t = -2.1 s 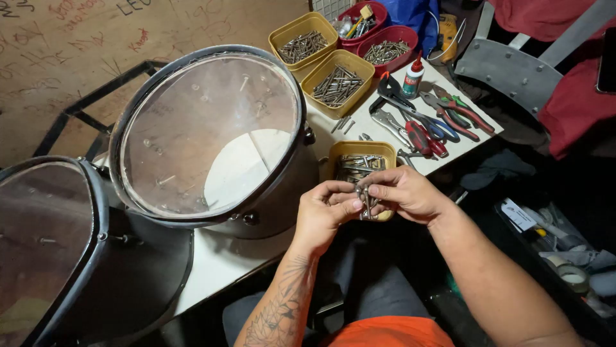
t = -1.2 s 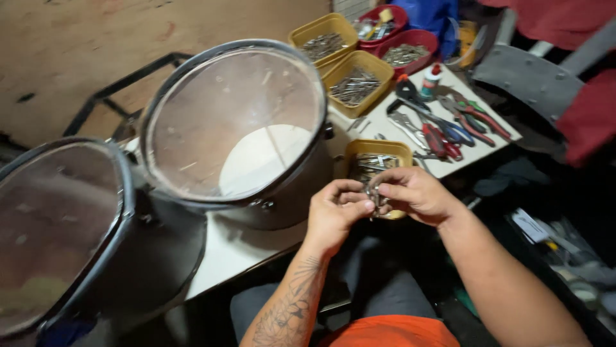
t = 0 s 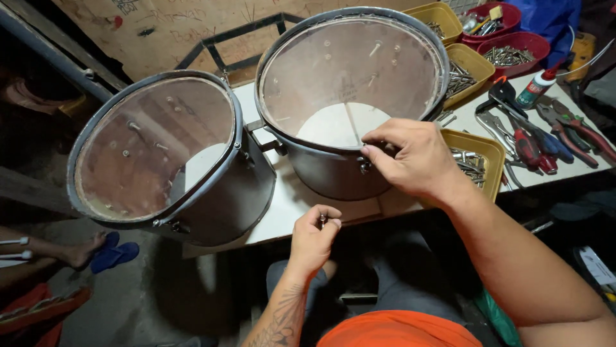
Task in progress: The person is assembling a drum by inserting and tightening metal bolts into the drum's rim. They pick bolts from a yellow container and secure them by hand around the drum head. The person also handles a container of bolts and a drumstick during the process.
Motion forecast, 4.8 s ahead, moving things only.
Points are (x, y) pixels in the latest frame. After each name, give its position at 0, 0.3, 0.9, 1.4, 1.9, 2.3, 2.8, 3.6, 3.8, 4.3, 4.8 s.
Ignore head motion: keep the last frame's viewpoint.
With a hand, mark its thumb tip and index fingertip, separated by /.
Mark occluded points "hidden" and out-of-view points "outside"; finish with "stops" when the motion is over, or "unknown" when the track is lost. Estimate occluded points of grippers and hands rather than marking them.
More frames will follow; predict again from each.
silver tension bolt: (322, 220) (312, 211) hidden hidden hidden hidden hidden hidden hidden hidden hidden
left hand: (338, 222)/(339, 214) (328, 209)/(330, 204) (341, 150)/(338, 144) stops
right hand: (369, 147)/(365, 143) (368, 152)/(366, 146) (368, 153)/(368, 145) (371, 155)/(367, 150) (373, 155)/(369, 152) (371, 155)/(369, 148) (365, 164)/(372, 165) stops

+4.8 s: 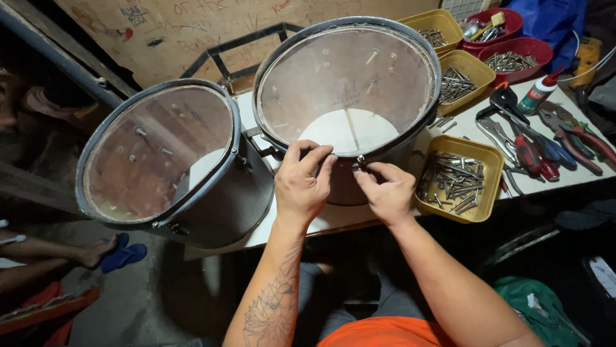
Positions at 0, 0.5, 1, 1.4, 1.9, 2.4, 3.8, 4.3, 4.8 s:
silver tension bolt: (360, 162) (359, 162) (357, 162) (357, 163) hidden hidden (365, 149) (374, 190) (372, 195)
left hand: (333, 155)/(330, 148) (335, 154)/(331, 148) (335, 155)/(332, 148) (348, 157)/(340, 145) (366, 159)/(355, 158) (368, 163)/(356, 157) (360, 145)/(347, 151) (373, 189)/(361, 193) (368, 192)/(359, 196)
right hand: (356, 170)/(364, 168) (356, 173)/(364, 169) (357, 173)/(362, 167) (351, 172)/(362, 170) (361, 179)/(362, 173) (368, 180)/(362, 173) (479, 168)/(479, 161) (448, 188)/(442, 177) (429, 193)/(434, 186)

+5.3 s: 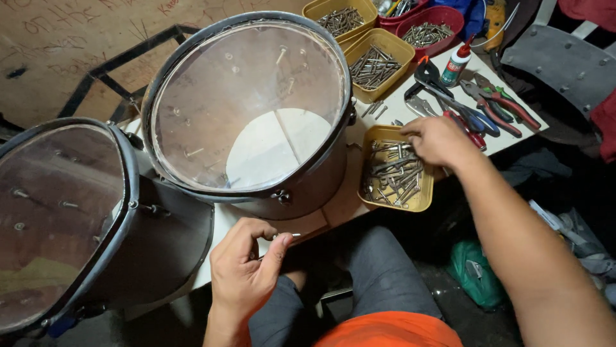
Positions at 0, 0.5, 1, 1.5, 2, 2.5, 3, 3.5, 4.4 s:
silver tension bolt: (288, 235) (292, 236) (292, 235) (311, 234) (278, 227) (247, 230) (247, 218) (259, 198) hidden
silver tension bolt: (261, 257) (264, 257) (275, 252) (286, 248) hidden hidden hidden hidden hidden
yellow container of bolts: (398, 168) (398, 168) (393, 152) stops
left hand: (284, 234)/(276, 239) (289, 234)/(279, 240) (289, 233)/(279, 237) (312, 234)/(304, 235) (276, 239)/(268, 232) (247, 241)/(239, 237) (246, 227)/(241, 220) (258, 201)/(256, 193) (276, 183)/(259, 188)
right hand: (416, 141)/(398, 133) (400, 181)/(386, 168) (417, 159)/(406, 151) (405, 169)/(403, 164) (337, 172)/(337, 166) (286, 195)/(276, 193) (276, 193)/(275, 193) (277, 193)/(278, 190) (303, 204)/(299, 196)

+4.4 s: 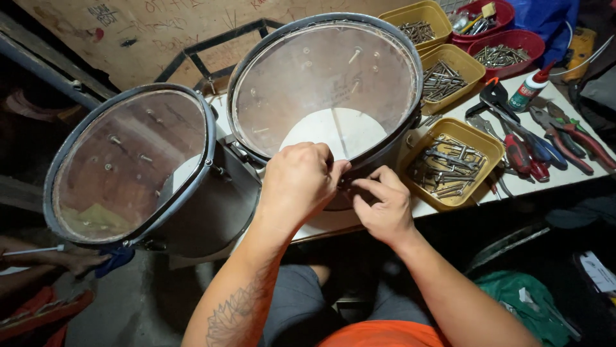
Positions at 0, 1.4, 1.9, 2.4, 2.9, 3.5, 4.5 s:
left hand: (341, 165)/(323, 168) (342, 167)/(331, 168) (344, 167)/(337, 165) (339, 172)/(339, 170) (348, 172)/(330, 173) (344, 173)/(334, 170) (347, 174)/(338, 163)
right hand: (355, 193)/(353, 184) (346, 184)/(342, 181) (346, 179)/(343, 179) (350, 190)/(343, 179) (341, 182)/(344, 180) (351, 170)/(348, 179) (342, 176)/(345, 180)

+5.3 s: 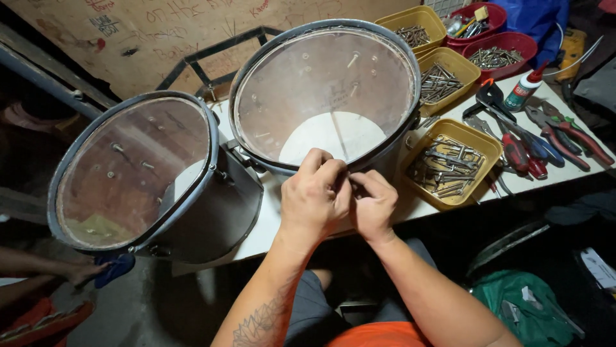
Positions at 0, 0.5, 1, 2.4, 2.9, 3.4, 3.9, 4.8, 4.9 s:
silver tension bolt: hidden hidden hidden (224, 159) (221, 142) (229, 139) stops
left hand: (349, 174)/(343, 174) (349, 176)/(345, 171) (299, 184)/(299, 167) (229, 164)/(219, 153) (224, 145)/(218, 133) (231, 144)/(224, 132) stops

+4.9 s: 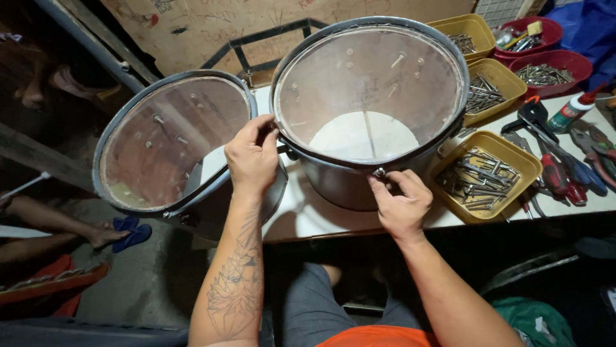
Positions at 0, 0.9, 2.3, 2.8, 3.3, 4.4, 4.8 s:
silver tension bolt: (274, 123) (275, 123) hidden hidden (382, 224) (384, 226) (389, 229)
left hand: (273, 130)/(273, 115) (277, 127)/(274, 114) (288, 142)/(287, 131) (356, 229)/(360, 215) (380, 227)/(386, 213) (384, 230)/(388, 219) (388, 233)/(393, 222)
right hand: (372, 176)/(380, 180) (372, 176)/(380, 179) (490, 193)/(495, 190) (472, 192)/(467, 184) (466, 185)/(473, 184) (523, 143)/(524, 132) (522, 159)/(522, 152)

